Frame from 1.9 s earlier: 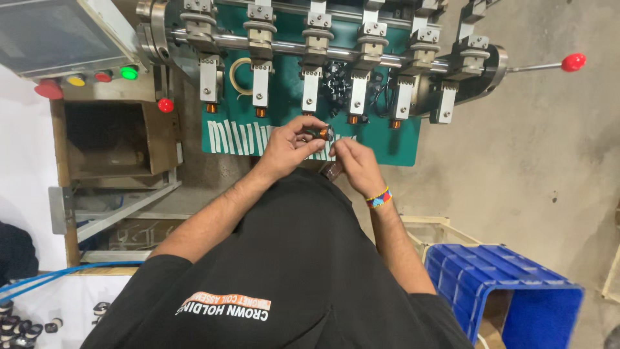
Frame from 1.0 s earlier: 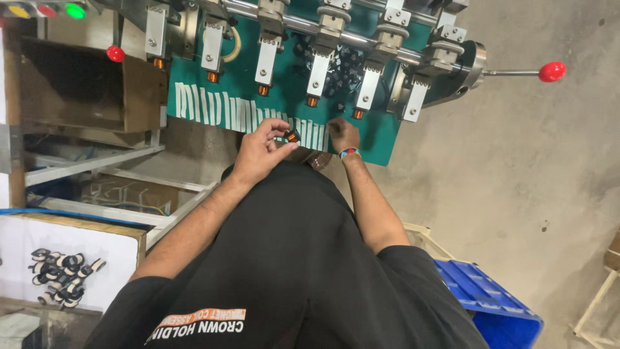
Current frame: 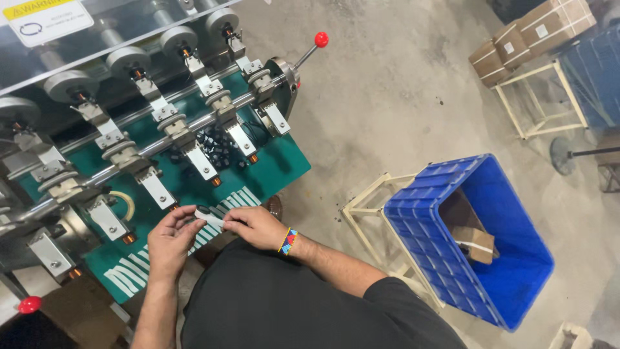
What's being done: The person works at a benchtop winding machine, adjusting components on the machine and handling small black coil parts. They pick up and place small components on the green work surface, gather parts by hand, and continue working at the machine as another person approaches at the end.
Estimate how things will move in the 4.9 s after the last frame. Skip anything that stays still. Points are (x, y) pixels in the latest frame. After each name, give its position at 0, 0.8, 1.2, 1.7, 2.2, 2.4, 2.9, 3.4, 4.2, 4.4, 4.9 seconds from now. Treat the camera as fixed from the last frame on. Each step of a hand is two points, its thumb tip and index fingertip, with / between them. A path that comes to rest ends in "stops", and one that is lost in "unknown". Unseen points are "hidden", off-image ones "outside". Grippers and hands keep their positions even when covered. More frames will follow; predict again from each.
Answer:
black bobbin with copper coil: (202, 211) (244, 189) (276, 176) (275, 168) (273, 160) stops
black bobbin with copper coil: (253, 159) (253, 159) (253, 159) (253, 159) (262, 146) (247, 192) (163, 212) (202, 187) (227, 192) (213, 192) (176, 210)
white tape strip: (212, 220) (246, 183) (283, 169) hidden hidden hidden hidden hidden hidden hidden hidden
white tape strip: (258, 186) (258, 186) (258, 186) (258, 186) (258, 186) (258, 186) (258, 186) (258, 186) (258, 186) (250, 205) (231, 199)
left hand: (200, 222)/(195, 208) (246, 195)/(232, 169) (278, 178)/(265, 162) (304, 131)/(301, 130) (262, 181)/(262, 177) (241, 204)/(238, 187) (177, 215)/(167, 200) (207, 192)/(199, 181) (235, 200)/(216, 188) (222, 196)/(199, 180) (190, 216)/(175, 203)
right hand: (228, 226)/(228, 226) (259, 186)/(251, 174) (283, 175)/(280, 165) (294, 161)/(292, 155) (260, 139)/(258, 152) (246, 180)/(254, 196) (199, 221)/(204, 228) (223, 204)/(228, 218) (232, 174)/(233, 171) (234, 195)/(229, 190) (215, 219)/(215, 223)

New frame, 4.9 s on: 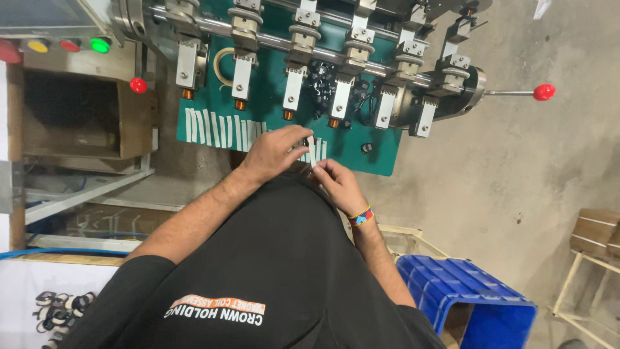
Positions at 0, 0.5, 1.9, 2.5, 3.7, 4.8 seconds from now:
black bobbin with copper coil: (307, 140) (322, 152) (326, 167) hidden (355, 143) (355, 143)
black bobbin with copper coil: (334, 123) (334, 123) (334, 123) hidden (324, 149) (325, 131)
white tape strip: (312, 151) (314, 155) (321, 167) hidden hidden hidden
left hand: (306, 150)/(308, 131) (312, 153)/(323, 152) (325, 169)/(319, 150) (362, 131)/(364, 129) (318, 157)/(324, 139) (327, 136)/(328, 125)
right hand: (314, 168)/(309, 169) (335, 157)/(335, 153) (328, 173)/(330, 162) (333, 159)/(338, 155) (344, 141)/(327, 168) (334, 161)/(329, 172)

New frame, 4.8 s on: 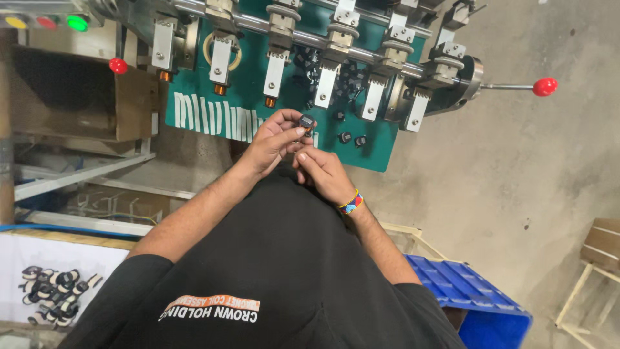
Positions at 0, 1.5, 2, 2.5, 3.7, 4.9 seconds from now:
black bobbin with copper coil: (306, 124) (279, 136) (309, 139) (295, 142) (315, 157) (342, 144)
black bobbin with copper coil: (270, 102) (270, 102) (270, 102) (270, 102) (270, 102) (256, 131)
white tape strip: (316, 140) (280, 159) (311, 151) (281, 146) (310, 160) hidden
left hand: (298, 129)/(300, 118) (271, 149)/(270, 122) (305, 150)/(309, 132) (271, 145)/(280, 140) (311, 160)/(304, 139) (209, 138)/(213, 122)
right hand: (303, 155)/(298, 168) (288, 152)/(288, 145) (313, 166)/(313, 157) (293, 149)/(292, 145) (313, 162)/(315, 152) (253, 122)/(245, 139)

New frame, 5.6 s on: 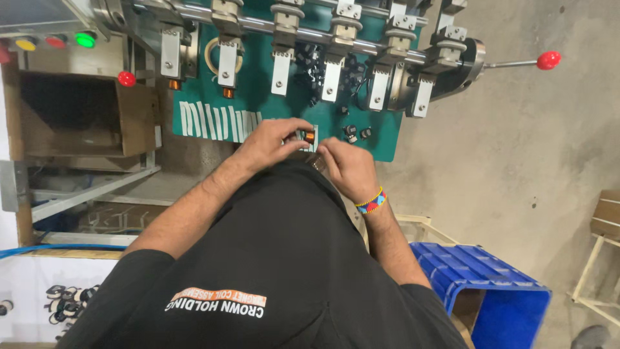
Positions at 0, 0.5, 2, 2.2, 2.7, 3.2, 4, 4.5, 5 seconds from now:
black bobbin with copper coil: (307, 137) (332, 127) (318, 125) (320, 124) (297, 131) (279, 136) (349, 139) hidden hidden
white tape strip: (316, 137) hidden (324, 137) (328, 135) (302, 136) (293, 137) (350, 139) hidden hidden
left hand: (306, 145)/(309, 127) (332, 136)/(329, 121) (319, 136)/(319, 117) (323, 135)/(323, 117) (282, 132)/(294, 131) (272, 149)/(276, 105) (235, 63)/(215, 45) (249, 113)/(254, 112) (213, 128)/(211, 124)
right hand: (323, 148)/(323, 149) (321, 155)/(319, 169) (329, 152)/(324, 157) (341, 150)/(334, 155) (303, 133)/(301, 128) (284, 132)/(286, 127) (345, 139)/(353, 129) (279, 142)/(279, 131) (221, 86)/(215, 106)

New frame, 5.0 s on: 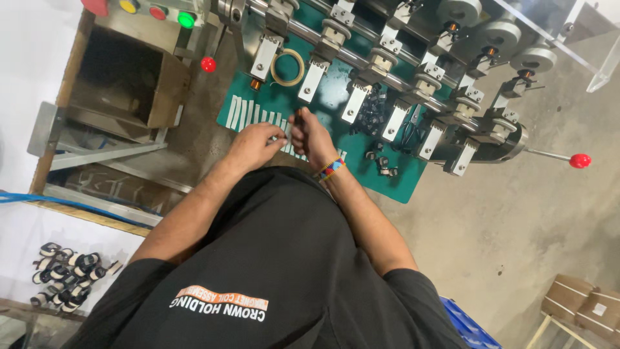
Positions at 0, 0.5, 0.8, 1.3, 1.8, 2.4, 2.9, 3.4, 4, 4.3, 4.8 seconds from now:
black bobbin with copper coil: (298, 115) (354, 157) (370, 171) (373, 160) (320, 140) (342, 159) (375, 173) (354, 163) (347, 157) (352, 180) hidden
white tape strip: (343, 156) (343, 156) (343, 156) (343, 156) (343, 156) (338, 180) (360, 186) (342, 163) (341, 157) (343, 177) hidden
left hand: (285, 142)/(282, 137) (354, 162)/(361, 148) (371, 181)/(378, 165) (374, 170)/(372, 155) (321, 148)/(315, 135) (343, 170)/(345, 149) (375, 183)/(385, 170) (348, 167)/(355, 160) (338, 162)/(353, 134) (346, 186)/(361, 166) (290, 73)/(281, 57)
right hand: (304, 107)/(291, 121) (372, 158)/(352, 182) (388, 188)/(387, 188) (363, 184)/(352, 193) (349, 161)/(355, 149) (354, 171)/(355, 167) (378, 179)/(388, 163) (368, 170)/(368, 168) (352, 168)/(357, 153) (350, 187)/(354, 176) (367, 173)/(373, 161)

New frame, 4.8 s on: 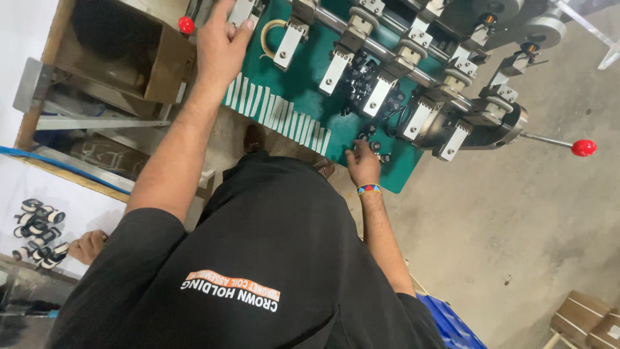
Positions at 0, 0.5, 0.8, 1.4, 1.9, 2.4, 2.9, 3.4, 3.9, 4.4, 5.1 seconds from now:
black bobbin with copper coil: (226, 47) (226, 47) (223, 43) (273, 115) (336, 136) (334, 129) (275, 106) (287, 121) (342, 133) (316, 119) (295, 125)
white tape strip: (326, 142) (326, 142) (326, 142) (326, 142) (326, 142) (326, 142) (326, 142) (315, 139) (338, 134) (321, 133) (307, 131)
left hand: (249, 24)/(239, 5) (238, 92)/(244, 89) (206, 89)/(212, 83) (256, 114)/(270, 98) (333, 143)/(343, 125) (331, 138)/(332, 120) (268, 114)/(268, 98) (283, 130)/(285, 107) (331, 145)/(344, 130) (309, 118)/(317, 110) (284, 132)/(302, 97)
right hand: (346, 151)/(355, 139) (250, 97)/(248, 88) (213, 27)/(206, 41) (284, 100)/(275, 131) (346, 154)/(345, 154) (318, 152)/(310, 164) (322, 135)/(331, 124) (314, 132)/(314, 129) (340, 144)/(347, 129) (327, 134)/(329, 133) (303, 125)/(304, 115)

